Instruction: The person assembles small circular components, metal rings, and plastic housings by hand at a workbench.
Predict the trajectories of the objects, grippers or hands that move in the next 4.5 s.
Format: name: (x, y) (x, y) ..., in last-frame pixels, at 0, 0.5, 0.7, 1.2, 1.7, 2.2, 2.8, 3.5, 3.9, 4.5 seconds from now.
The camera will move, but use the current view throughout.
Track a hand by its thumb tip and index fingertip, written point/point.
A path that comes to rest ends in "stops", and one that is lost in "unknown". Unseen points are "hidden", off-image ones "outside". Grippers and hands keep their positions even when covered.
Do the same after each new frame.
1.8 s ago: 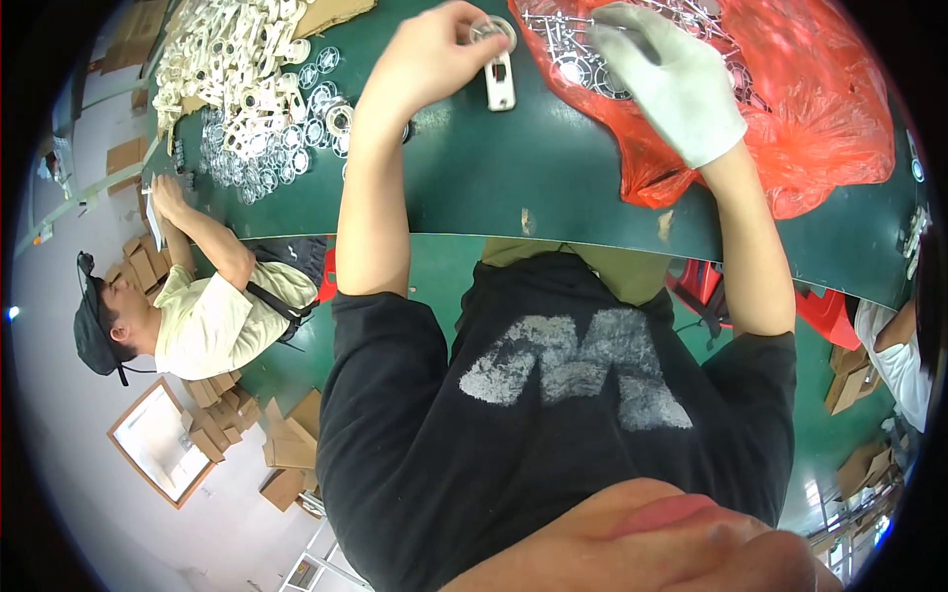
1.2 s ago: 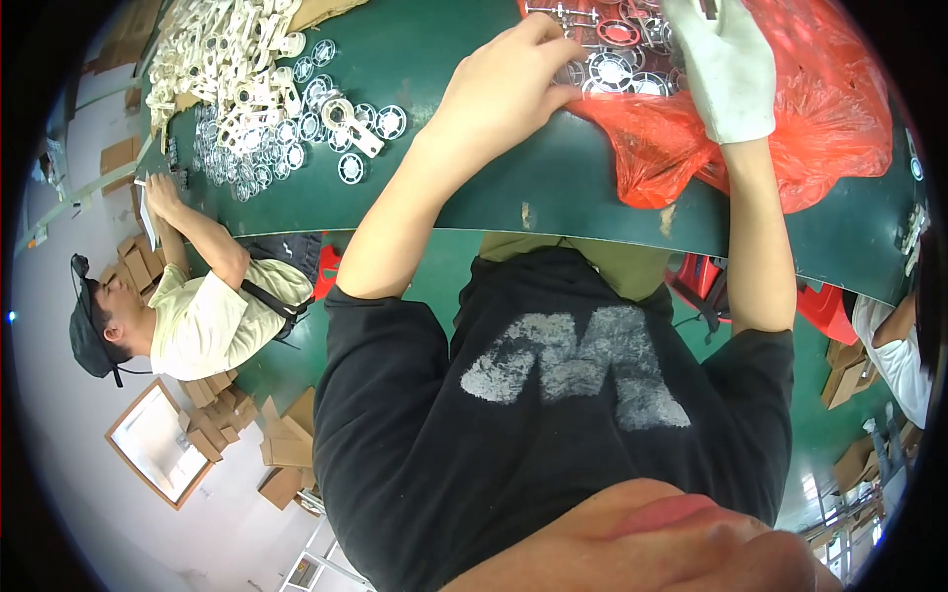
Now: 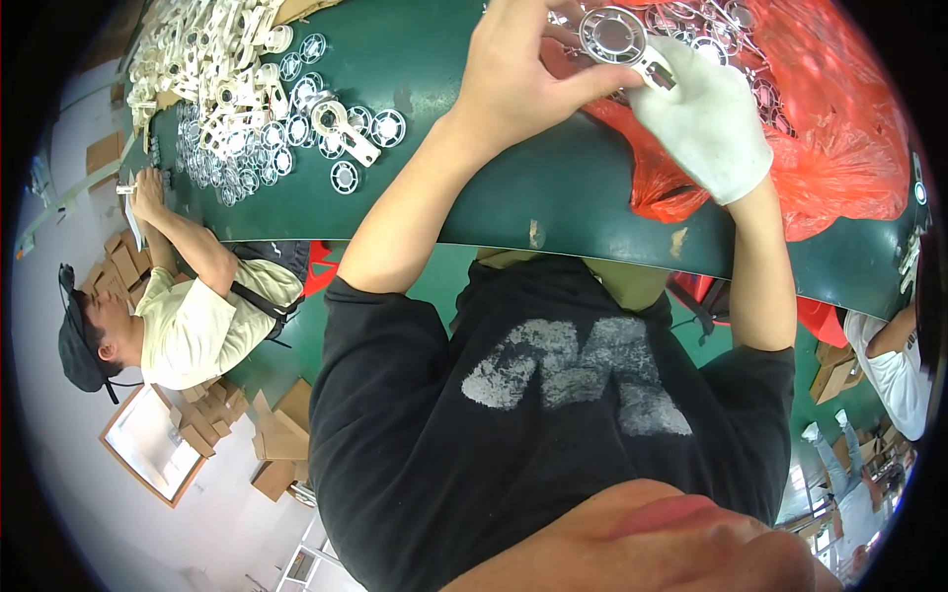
cream plastic housing: (634, 52) (632, 56) (639, 57) (642, 59) (638, 74) (629, 68) hidden hidden hidden hidden
chrome spoked ring: (612, 34) (605, 42) (615, 42) (614, 40) (619, 74) hidden hidden hidden hidden hidden
left hand: (620, 73)/outside (626, 73)/(628, 9) (626, 75)/(628, 10) (625, 81)/(621, 13) (609, 70)/(653, 55) (632, 112)/(662, 73) outside outside (266, 58)/(240, 65) (292, 19)/(256, 14)
right hand: (632, 83)/(629, 41) (638, 81)/(630, 45) (640, 85)/(631, 45) (635, 86)/(626, 52) (600, 95)/(602, 93) (592, 85)/(593, 68) (621, 58)/(616, 32) (628, 56)/(618, 39) (627, 57)/(620, 41) (628, 63)/(614, 48)

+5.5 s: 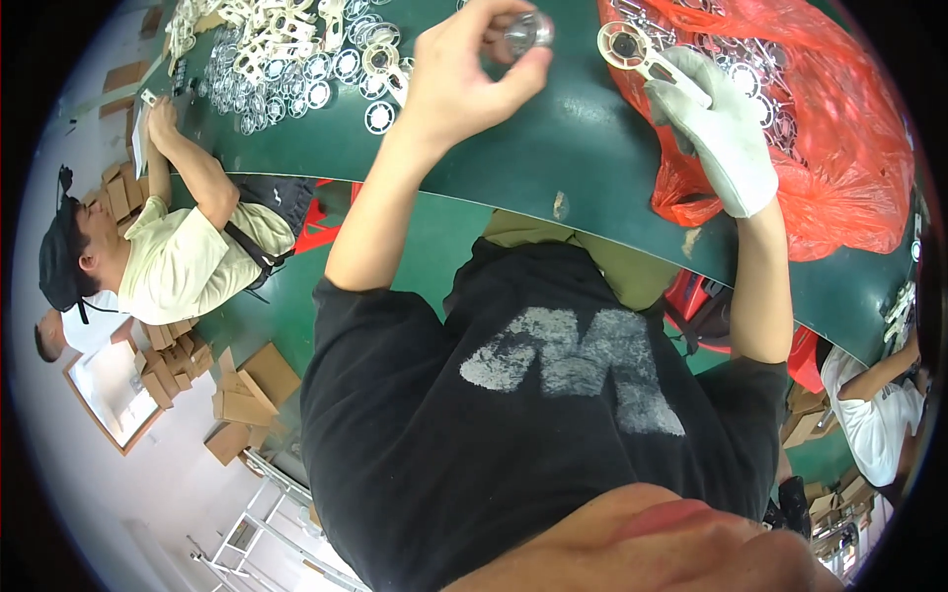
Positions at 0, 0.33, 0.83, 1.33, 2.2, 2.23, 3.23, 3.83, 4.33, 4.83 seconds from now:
cream plastic housing: (649, 59) (676, 53) (675, 66) (672, 73) (698, 123) (697, 124) hidden hidden hidden hidden
chrome spoked ring: (526, 34) (640, 8) (644, 48) (641, 59) (672, 120) (670, 121) hidden hidden hidden hidden
cream plastic housing: (387, 70) (387, 70) (387, 70) (387, 70) (387, 70) (387, 70) hidden (395, 74) (638, 89) (690, 72)
left hand: (538, 48)/(540, 7) (644, 36)/outside (640, 80)/(657, 12) (627, 87)/(656, 22) (650, 122)/(697, 91) (648, 124)/(698, 98) outside (393, 45)/(353, 40) (651, 65)/(635, 43) outside
right hand: (659, 83)/(653, 65) (689, 67)/(667, 59) (700, 76)/(669, 64) (696, 82)/(661, 66) (681, 129)/(664, 137) (670, 132)/(662, 141) (689, 73)/(686, 49) (664, 91)/(658, 67) (608, 127)/(627, 61) (681, 80)/(686, 57)

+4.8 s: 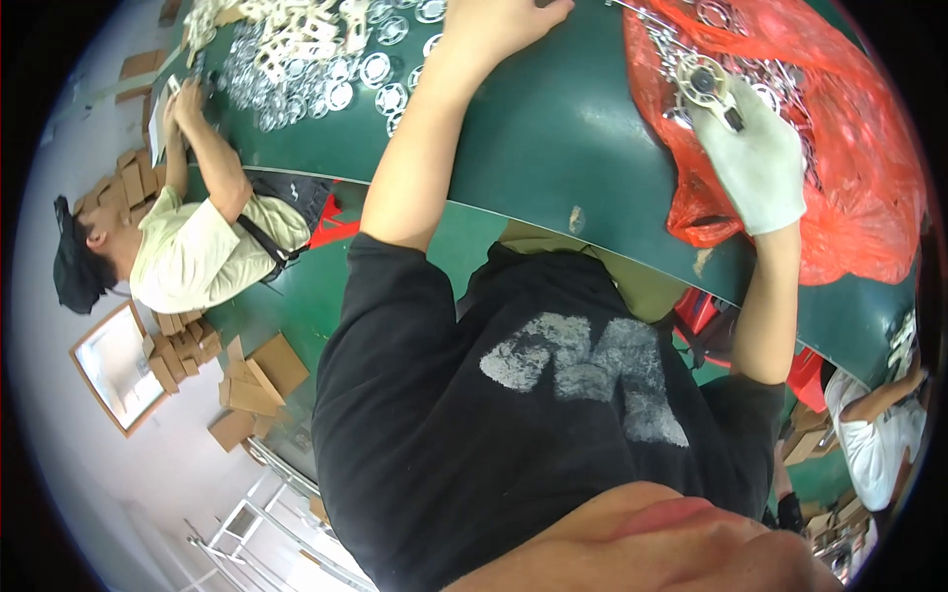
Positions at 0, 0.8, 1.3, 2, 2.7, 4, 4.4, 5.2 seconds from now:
cream plastic housing: (709, 92) (704, 112) (705, 124) (705, 104) hidden hidden hidden hidden
chrome spoked ring: hidden (684, 91) (679, 114) (693, 87) hidden hidden hidden hidden
left hand: (567, 2)/outside (667, 109)/(710, 73) (663, 119)/(710, 104) (699, 85)/(707, 64) outside outside outside outside
right hand: (700, 99)/(705, 75) (686, 111)/(695, 86) (667, 134)/(673, 132) (670, 108)/(677, 97) (676, 113)/(676, 86) (670, 117)/(671, 95) (684, 116)/(681, 95) (701, 113)/(691, 96)

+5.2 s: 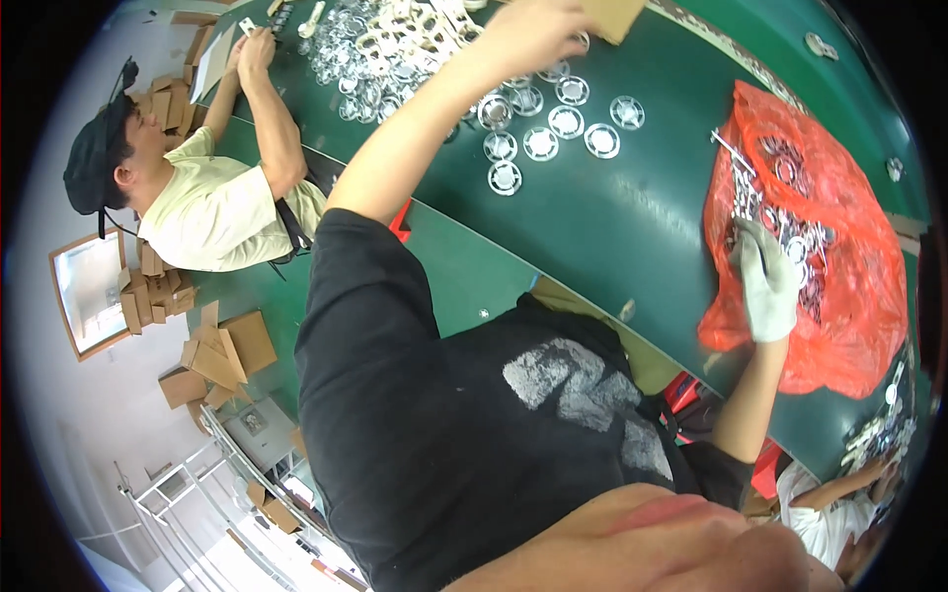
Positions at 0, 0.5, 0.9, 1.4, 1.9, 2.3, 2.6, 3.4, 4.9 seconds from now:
cream plastic housing: (575, 37) (749, 241) (749, 219) (745, 229) (736, 237) (739, 248) (739, 233) hidden hidden
chrome spoked ring: (627, 112) (627, 112) (635, 109) (762, 234) (748, 234) (748, 237) (750, 249) hidden hidden
left hand: (570, 47)/(580, 31) (746, 265)/(747, 227) (643, 117)/(628, 86) (743, 245)/(768, 214) (734, 263)/(761, 222) (733, 268)/(762, 227) (740, 296)/(788, 239) outside outside
right hand: (744, 241)/(739, 223) (716, 245)/(754, 206) (736, 230)/(748, 211) (731, 247)/(739, 215) (724, 248)/(735, 223) (735, 273)/(730, 261) (722, 256)/(715, 244) (730, 241)/(737, 216) (719, 245)/(719, 232)

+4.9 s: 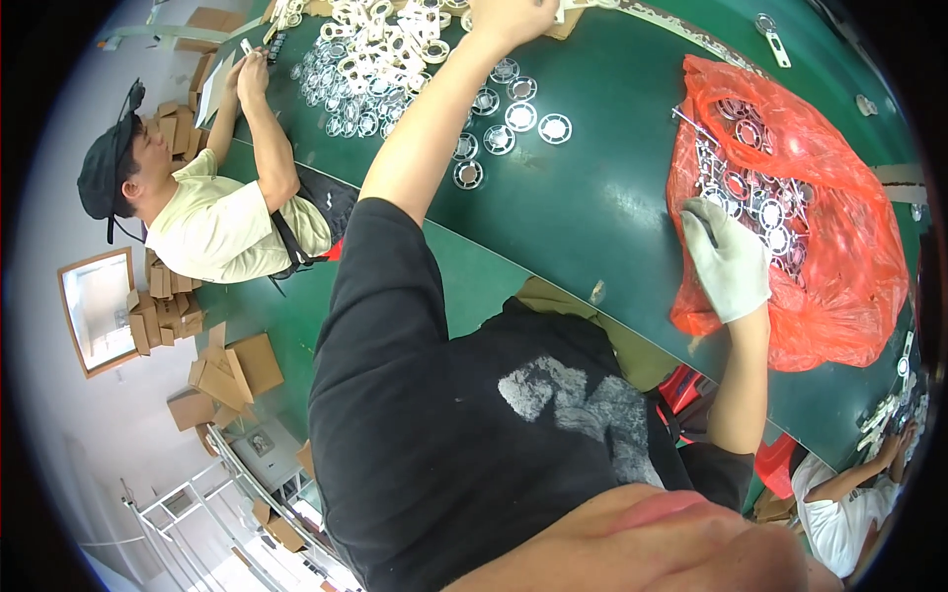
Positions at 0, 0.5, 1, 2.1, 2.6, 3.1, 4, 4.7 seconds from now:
cream plastic housing: hidden hidden hidden (672, 70) (645, 127) stops
left hand: outside outside (527, 8)/outside (683, 83)/(667, 52) outside outside outside (597, 32)/outside
right hand: (689, 219)/(689, 207) (689, 220)/(690, 207) (688, 220)/(689, 209) (686, 220)/(687, 207) (702, 226)/(699, 211) (712, 236)/(710, 222) (702, 221)/(700, 205) (685, 181)/(703, 161)

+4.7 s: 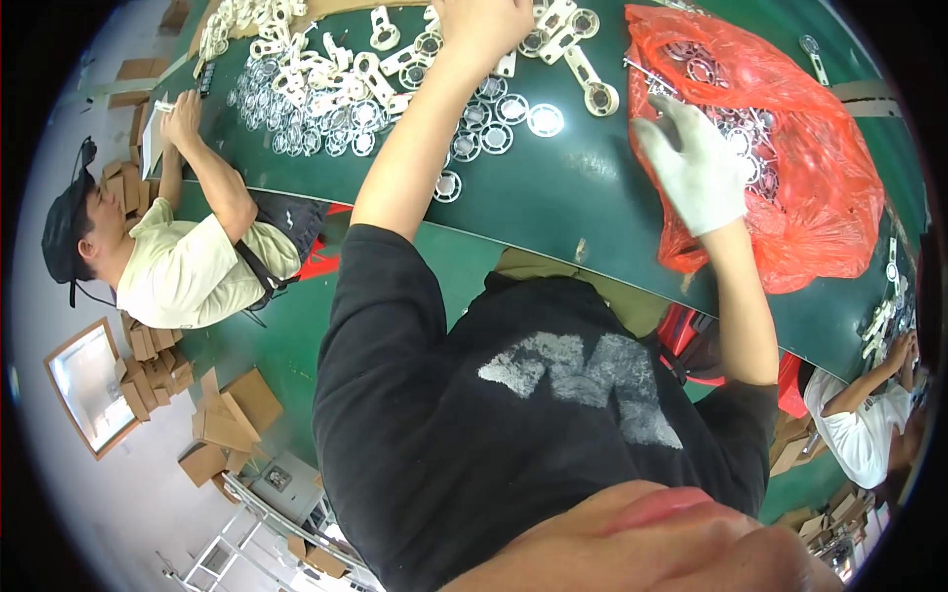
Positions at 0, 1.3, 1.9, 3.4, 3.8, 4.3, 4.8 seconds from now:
cream plastic housing: (591, 81) (772, 89) (758, 105) (676, 143) (675, 143) (674, 143) hidden
chrome spoked ring: (545, 120) (545, 120) (545, 120) (659, 129) hidden hidden hidden
left hand: outside (524, 73)/(517, 53) (554, 137)/(536, 88) (648, 149)/(667, 104) (655, 163)/(689, 148) (679, 162)/(694, 141) outside
right hand: (641, 125)/(655, 103) (770, 101)/(757, 84) (783, 101)/(773, 76) (665, 162)/(665, 111) (650, 164)/(657, 174) (652, 163)/(653, 150) (655, 145)/(653, 126)

